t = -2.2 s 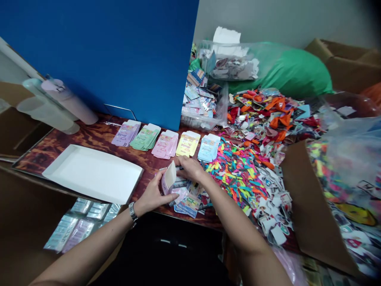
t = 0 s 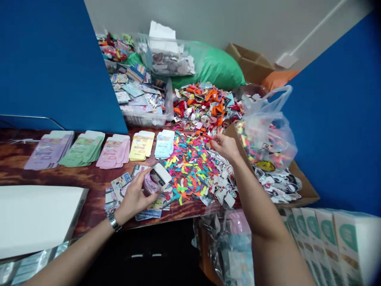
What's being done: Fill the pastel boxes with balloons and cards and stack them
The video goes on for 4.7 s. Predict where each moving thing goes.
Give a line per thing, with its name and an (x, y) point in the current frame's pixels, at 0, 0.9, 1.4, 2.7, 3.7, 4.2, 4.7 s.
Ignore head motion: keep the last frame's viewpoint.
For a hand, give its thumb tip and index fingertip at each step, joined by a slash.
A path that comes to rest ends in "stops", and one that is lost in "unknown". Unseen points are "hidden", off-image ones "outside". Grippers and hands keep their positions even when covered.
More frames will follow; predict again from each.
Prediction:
purple pastel box: (155, 180) (152, 186) (152, 185) (163, 173) stops
left hand: (158, 189)/(152, 169) (155, 196)/(150, 174) (155, 196)/(150, 173) (160, 182)/(161, 162) (162, 182)/(159, 162) stops
right hand: (212, 141)/(211, 141) (205, 184)/(206, 179) (209, 182)/(210, 179) (169, 177)/(164, 174) (201, 139)/(201, 139) (208, 136)/(207, 137) (185, 154)/(186, 153)

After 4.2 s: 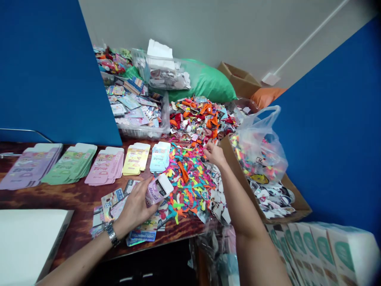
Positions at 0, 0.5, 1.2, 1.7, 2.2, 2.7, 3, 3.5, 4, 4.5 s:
purple pastel box: (158, 190) (156, 193) (153, 192) (147, 195) (144, 200) (141, 206) (136, 209) (132, 209) (59, 247) outside
red balloon: hidden (182, 166) (165, 176) (155, 183) hidden hidden hidden hidden hidden hidden
left hand: (158, 199)/(154, 176) (157, 202)/(153, 178) (160, 200)/(152, 180) (153, 203)/(147, 179) (156, 207)/(147, 179) (151, 211)/(149, 190) (150, 210)/(139, 182) (147, 208)/(132, 181) (88, 238)/(57, 217) (19, 251)/outside
right hand: (205, 149)/(204, 150) (182, 167)/(182, 166) (167, 171)/(170, 168) (158, 191)/(156, 193) (151, 214)/(152, 199) (157, 197)/(151, 184) (152, 199)/(147, 196) (151, 206)/(145, 189) (128, 216)/(124, 198) (115, 225)/(104, 211)

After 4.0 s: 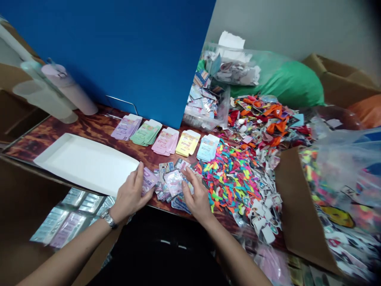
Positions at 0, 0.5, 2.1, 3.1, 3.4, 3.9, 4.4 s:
purple pastel box: (148, 180) (114, 170) (106, 168) stops
purple pastel box: hidden (123, 127) (125, 124) (183, 167) (182, 169) (184, 165) (158, 154)
left hand: (152, 186)/(143, 163) (121, 174)/(105, 156) (131, 127)/(121, 121) (181, 176)/(183, 160) (182, 178)/(182, 154) (185, 179)/(185, 152) (171, 169)/(162, 144)
right hand: (184, 183)/(185, 167) (174, 185)/(170, 172) (174, 188)/(169, 175) (195, 163)/(189, 160) (188, 167)/(185, 164) (196, 167)/(194, 156) (173, 188)/(172, 166)

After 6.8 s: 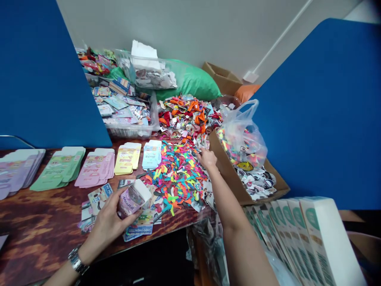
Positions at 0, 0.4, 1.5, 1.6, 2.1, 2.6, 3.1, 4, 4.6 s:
purple pastel box: (134, 198) (133, 196) (138, 200) (139, 201) (139, 197) (147, 193) (151, 188) (149, 186) (148, 184)
left hand: (137, 208)/(128, 188) (138, 207)/(129, 187) (141, 212)/(133, 190) (142, 212)/(133, 190) (143, 207)/(135, 186) (150, 200)/(143, 180) (150, 196)/(148, 177) (150, 197)/(144, 177) (148, 196)/(144, 175)
right hand: (198, 154)/(199, 150) (195, 150)/(194, 145) (197, 165)/(196, 162) (195, 164)/(194, 164) (187, 170)/(187, 171) (186, 173)/(186, 173) (161, 185)/(161, 187) (189, 157)/(187, 155) (178, 143)/(179, 140)

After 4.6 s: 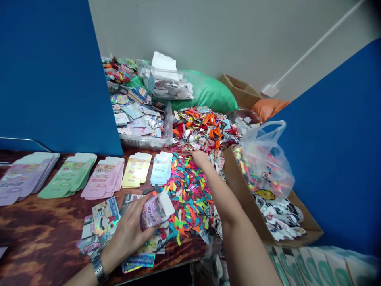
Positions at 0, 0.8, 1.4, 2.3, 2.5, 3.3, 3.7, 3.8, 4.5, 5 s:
purple pastel box: (157, 211) (153, 203) (141, 218) (138, 225) (137, 226) outside outside stops
left hand: (154, 220)/(152, 195) (156, 215)/(148, 194) (151, 229)/(136, 196) (147, 235)/(133, 201) (145, 232)/(128, 202) outside (31, 181)/outside (39, 174)/outside (47, 178)/outside (45, 181)/outside
right hand: (190, 157)/(190, 154) (171, 185)/(170, 181) (156, 222)/(148, 219) (149, 221)/(144, 218) (146, 227)/(136, 223) (112, 255)/(106, 229) (117, 259)/(104, 244) (116, 262)/(101, 250) (112, 267)/(92, 260) (114, 269)/(92, 266)

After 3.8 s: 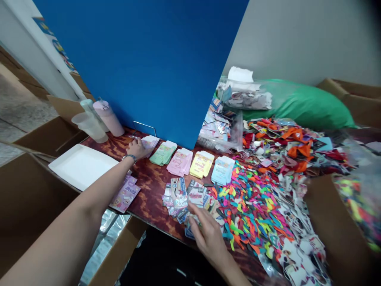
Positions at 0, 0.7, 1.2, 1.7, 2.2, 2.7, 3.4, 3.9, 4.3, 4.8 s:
purple pastel box: (147, 145) (147, 146) (146, 146) (144, 144) (206, 186) (208, 196) (215, 191) (193, 187) (197, 190) (198, 196)
shiny printed card: hidden hidden hidden hidden hidden hidden hidden (209, 221) (211, 214) (227, 202)
left hand: (153, 147)/(139, 139) (154, 150)/(137, 139) (153, 152)/(137, 143) (152, 150)/(138, 138) (193, 191)/(199, 172) (201, 202)/(206, 182) (208, 208)/(206, 174) (197, 201)/(191, 174) (194, 204)/(192, 176) (193, 204)/(194, 183)
right hand: (193, 219)/(188, 203) (192, 219)/(184, 206) (191, 222)/(182, 210) (190, 218)/(182, 206) (199, 196)/(196, 184) (211, 192)/(209, 189) (222, 191)/(223, 181) (202, 230)/(205, 213) (213, 220)/(211, 215) (241, 208)/(234, 201)

